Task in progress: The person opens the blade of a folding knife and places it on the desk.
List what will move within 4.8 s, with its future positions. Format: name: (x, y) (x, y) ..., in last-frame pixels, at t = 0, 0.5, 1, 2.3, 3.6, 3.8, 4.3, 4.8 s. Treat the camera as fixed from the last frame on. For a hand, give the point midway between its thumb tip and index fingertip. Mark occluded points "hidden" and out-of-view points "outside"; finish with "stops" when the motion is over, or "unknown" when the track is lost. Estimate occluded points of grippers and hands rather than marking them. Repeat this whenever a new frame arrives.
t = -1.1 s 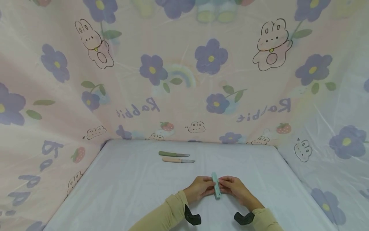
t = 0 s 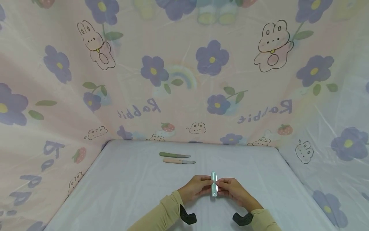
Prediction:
mint green folding knife: (214, 184) (213, 184) (212, 184) (209, 184) (205, 182) (204, 181) (199, 179) (196, 176)
left hand: (215, 182) (214, 181) (213, 181) (210, 181) (203, 177) (201, 176) (195, 174) (189, 172)
right hand: (218, 185) (217, 184) (216, 183) (214, 183) (216, 181) (216, 181) (213, 179) (211, 177)

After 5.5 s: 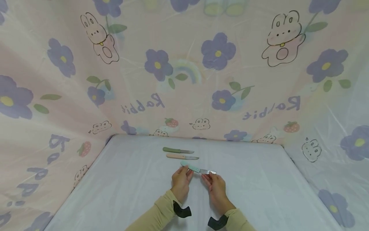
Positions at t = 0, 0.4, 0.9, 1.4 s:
right hand: (212, 174) (210, 176) (209, 171) (207, 167)

